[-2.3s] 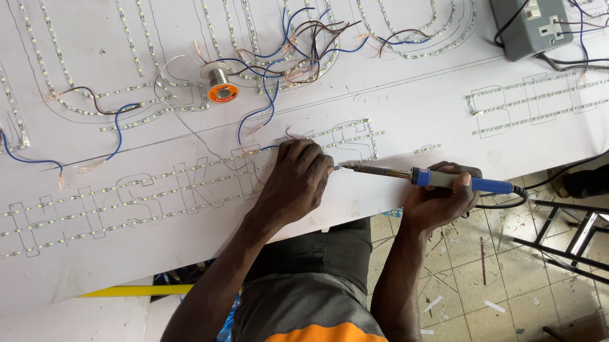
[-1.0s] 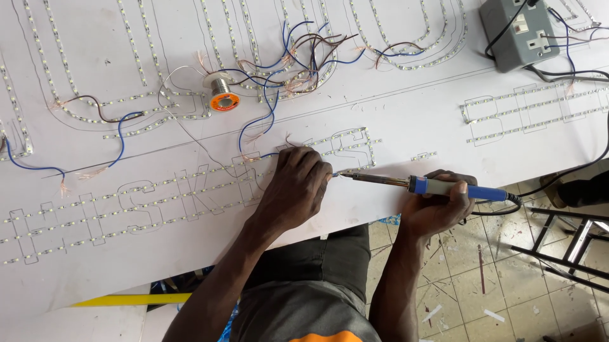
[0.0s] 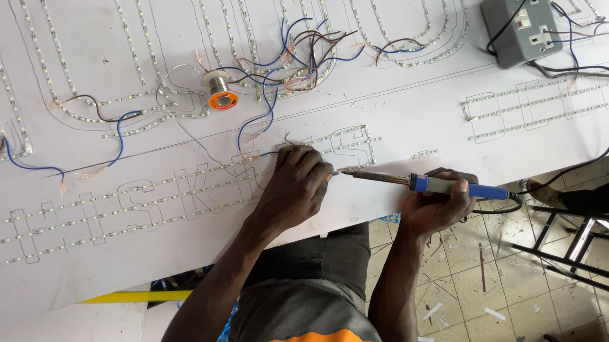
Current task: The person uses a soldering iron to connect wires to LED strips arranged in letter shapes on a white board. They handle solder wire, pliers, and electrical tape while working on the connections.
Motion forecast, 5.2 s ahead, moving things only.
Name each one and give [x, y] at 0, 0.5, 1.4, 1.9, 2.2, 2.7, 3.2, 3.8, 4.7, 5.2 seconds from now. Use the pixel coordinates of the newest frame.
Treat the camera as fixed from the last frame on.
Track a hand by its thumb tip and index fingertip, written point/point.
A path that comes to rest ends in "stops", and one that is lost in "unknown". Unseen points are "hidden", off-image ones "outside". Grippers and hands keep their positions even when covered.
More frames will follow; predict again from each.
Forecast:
blue and grey soldering iron: [429, 183] [430, 182] [432, 175] [410, 171] [391, 168] [315, 170] [319, 157] [344, 135] [215, 35] [188, 65]
orange solder spool: [221, 95] [221, 95] [221, 95] [221, 95] [221, 95] [221, 95] [221, 95] [221, 95] [219, 97] [209, 142]
thin silver solder wire strand: [203, 148] [203, 148] [171, 124] [177, 159] [182, 160] [199, 166] [258, 192] [198, 181] [180, 134] [118, 221]
left hand: [327, 175]/[330, 173] [321, 174]/[322, 172] [225, 155]/[234, 138] [249, 193]/[248, 192] [256, 197]/[258, 196] [278, 210]/[281, 212] [242, 195]/[244, 194] [307, 191]/[305, 196] [162, 153]/[168, 151] [63, 307]/[71, 306]
right hand: [464, 181]/[445, 180] [465, 182]/[449, 183] [469, 181]/[450, 181] [451, 181]/[423, 173] [416, 195]/[418, 172] [283, 208]/[292, 221] [290, 195]/[303, 215] [319, 181]/[338, 194] [216, 112]/[219, 91] [210, 134]/[209, 122]

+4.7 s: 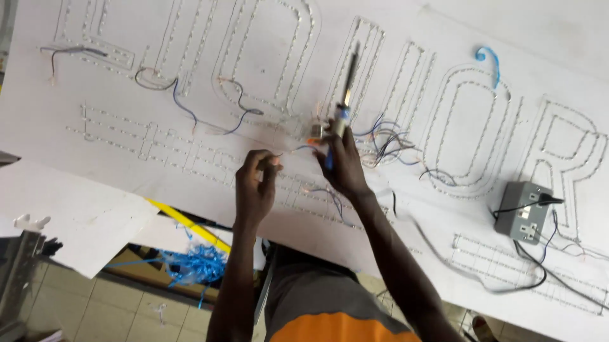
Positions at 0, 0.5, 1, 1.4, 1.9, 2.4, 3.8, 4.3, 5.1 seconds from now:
blue and grey soldering iron: [342, 112] [321, 129] [248, 115] [225, 141] [234, 171] [300, 157] [363, 169] [272, 171] [194, 127]
orange solder spool: [316, 136] [296, 164] [250, 153] [229, 169] [247, 156] [247, 155] [247, 155] [247, 155] hidden
thin silver solder wire strand: [286, 152] [234, 191] [192, 220] [189, 205] [197, 200] [202, 207] [221, 200] [191, 199] [186, 176]
left hand: [274, 160]/[276, 160] [194, 217]/[198, 219] [113, 227]/[121, 227] [141, 185]/[148, 186] [157, 181]/[165, 179] [182, 184]/[186, 180] [211, 190]/[212, 190] [172, 189]/[169, 198] [146, 152]/[147, 148]
right hand: [312, 150]/[323, 142] [305, 167]/[309, 161] [247, 154]/[248, 143] [230, 181]/[231, 139] [257, 185]/[250, 151] [328, 163]/[313, 149] [398, 184]/[378, 168] [282, 192]/[287, 175] [198, 121]/[203, 117]

